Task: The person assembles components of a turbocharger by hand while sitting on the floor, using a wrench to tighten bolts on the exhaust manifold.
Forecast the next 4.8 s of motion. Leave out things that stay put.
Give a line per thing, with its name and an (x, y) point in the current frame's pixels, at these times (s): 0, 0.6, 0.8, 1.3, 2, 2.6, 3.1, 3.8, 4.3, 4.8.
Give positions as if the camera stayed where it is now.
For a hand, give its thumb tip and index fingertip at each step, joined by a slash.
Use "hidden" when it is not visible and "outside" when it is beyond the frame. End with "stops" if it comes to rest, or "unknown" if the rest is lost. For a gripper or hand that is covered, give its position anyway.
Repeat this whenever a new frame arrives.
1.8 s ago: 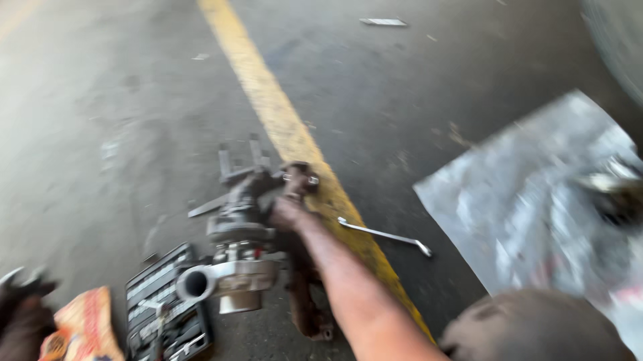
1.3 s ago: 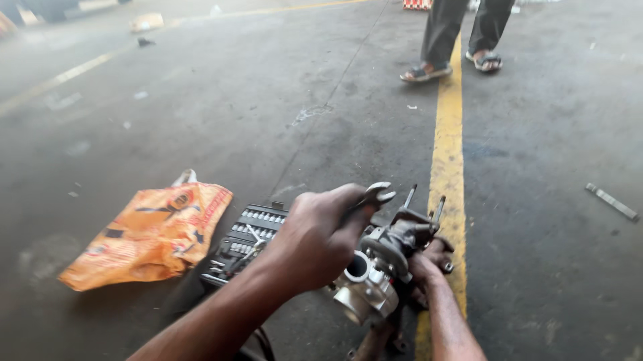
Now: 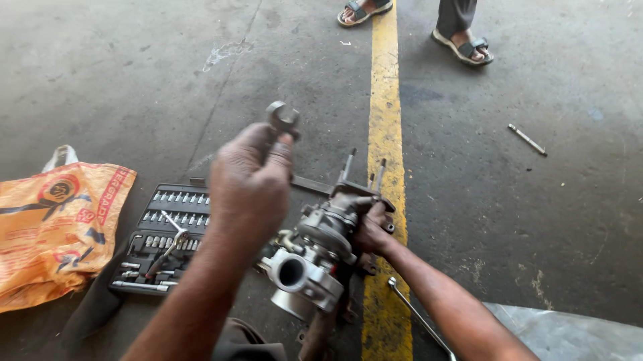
open-end steel wrench: (279, 128) (235, 168) (195, 160) (156, 145) (178, 146) (196, 149) (228, 151) (244, 153) (245, 153) (227, 140)
left hand: (286, 144)/(300, 139) (250, 181)/(247, 175) (207, 165)/(213, 169) (154, 167)/(159, 190) (178, 161)/(174, 203) (198, 163)/(199, 179) (239, 165)/(235, 167) (256, 165)/(253, 166) (254, 164)/(254, 167) (238, 145)/(247, 148)
right hand: (339, 243)/(331, 224) (328, 236)/(328, 237) (330, 237)/(330, 240) (333, 233)/(330, 233) (330, 231)/(328, 225) (331, 233)/(332, 231) (323, 234)/(326, 226) (325, 235)/(328, 231) (338, 235)/(332, 236) (355, 304)/(353, 299)

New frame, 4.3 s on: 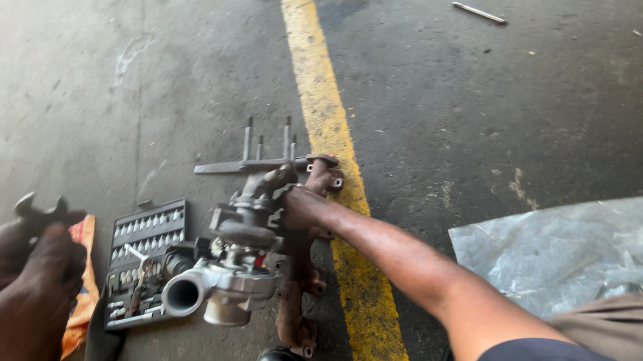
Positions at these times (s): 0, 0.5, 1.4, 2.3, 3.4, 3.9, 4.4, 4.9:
open-end steel wrench: (39, 218) outside outside (31, 206) (51, 208) stops
left hand: (58, 226)/(75, 223) outside/(25, 217) (6, 225)/(38, 211) (50, 213)/(71, 209) (70, 214)/(93, 213) (66, 215)/(85, 213) (63, 217)/(81, 215) (67, 216)/(87, 217)
right hand: (292, 216)/(290, 217) (315, 288)/(311, 284) (279, 349)/(264, 343) (283, 214)/(286, 210) (277, 219)/(285, 204) (283, 220)/(288, 199) (284, 223)/(287, 208) (284, 222)/(284, 225)

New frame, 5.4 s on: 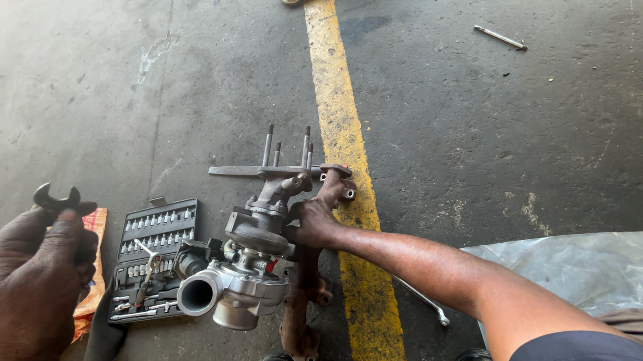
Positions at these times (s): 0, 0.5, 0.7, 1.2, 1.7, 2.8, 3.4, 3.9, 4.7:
open-end steel wrench: (56, 206) (51, 207) (45, 208) (47, 207) (42, 209) (52, 205) (61, 212) (132, 202) (131, 212)
left hand: (70, 212)/(92, 211) (68, 215)/(86, 215) (60, 215)/(80, 215) (61, 214)/(83, 212) (59, 217)/(78, 217) (67, 219)/(86, 224) (77, 225)/(100, 221) (135, 220)/(140, 213) (133, 217)/(138, 205)
right hand: (285, 231)/(290, 224) (286, 233)/(287, 227) (292, 227)/(304, 231) (288, 228)/(288, 229) (279, 228)/(293, 225) (312, 236)/(293, 208) (301, 236)/(289, 214) (327, 233)/(321, 235) (293, 196)/(291, 197)

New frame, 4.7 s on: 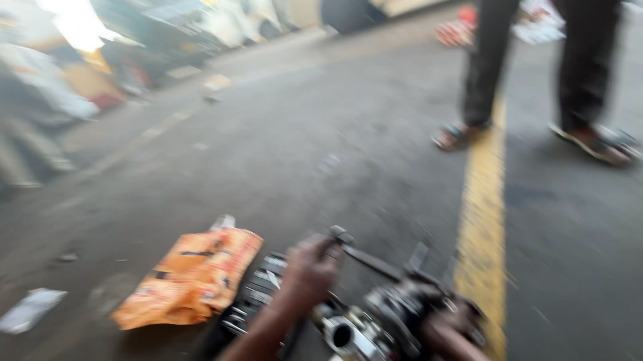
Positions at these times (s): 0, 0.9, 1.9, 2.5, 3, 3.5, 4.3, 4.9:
open-end steel wrench: (337, 239) (326, 237) (327, 234) (345, 251) (342, 272) (365, 283) (442, 310) (432, 314)
left hand: (339, 243)/(339, 236) (329, 246)/(327, 248) (333, 242)/(332, 238) (340, 254)/(351, 251) (347, 256)/(357, 256) (365, 262)/(373, 265) (424, 289)/(414, 287) (397, 313)/(380, 277)
right hand: (398, 287)/(395, 287) (411, 326)/(408, 331) (399, 318)/(398, 320) (406, 320)/(405, 319) (406, 318)/(402, 312) (415, 332)/(417, 331) (445, 335)/(444, 324) (440, 322)/(430, 319)

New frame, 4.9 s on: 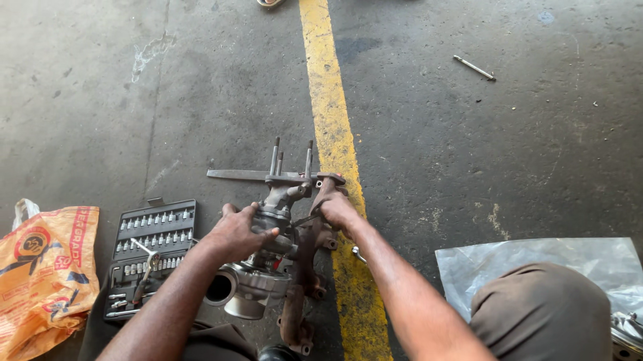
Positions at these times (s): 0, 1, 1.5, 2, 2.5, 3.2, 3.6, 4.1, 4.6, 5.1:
open-end steel wrench: (314, 209) (301, 215) (312, 221) (305, 211) (302, 215) (303, 215) (302, 211) (307, 213) (313, 216) (302, 214)
right hand: (323, 211)/(315, 213) (311, 213)/(318, 190) (312, 219)/(306, 222) (309, 203)/(310, 196) (307, 208)/(321, 191) (313, 206)/(323, 193) (305, 199)/(317, 190) (303, 220)/(315, 202) (307, 216)/(313, 209) (312, 204)/(319, 188)

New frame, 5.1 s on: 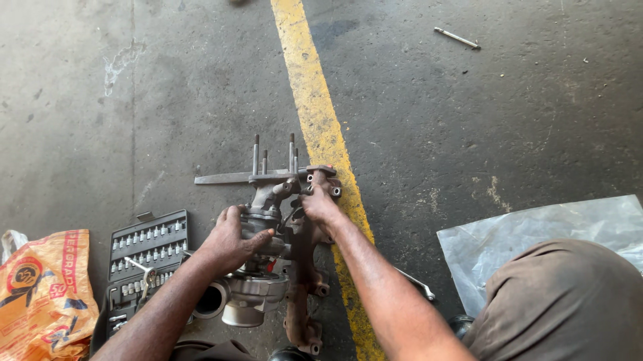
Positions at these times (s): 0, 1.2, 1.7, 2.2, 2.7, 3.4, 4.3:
open-end steel wrench: (293, 213) (297, 238) (293, 253) (291, 260) (296, 258) (289, 264) (292, 254)
right hand: (302, 201)/(308, 183) (309, 233)/(310, 236) (295, 260)/(294, 255) (295, 267)/(292, 270) (305, 263)/(301, 262) (296, 273)/(295, 271) (304, 255)/(301, 254)

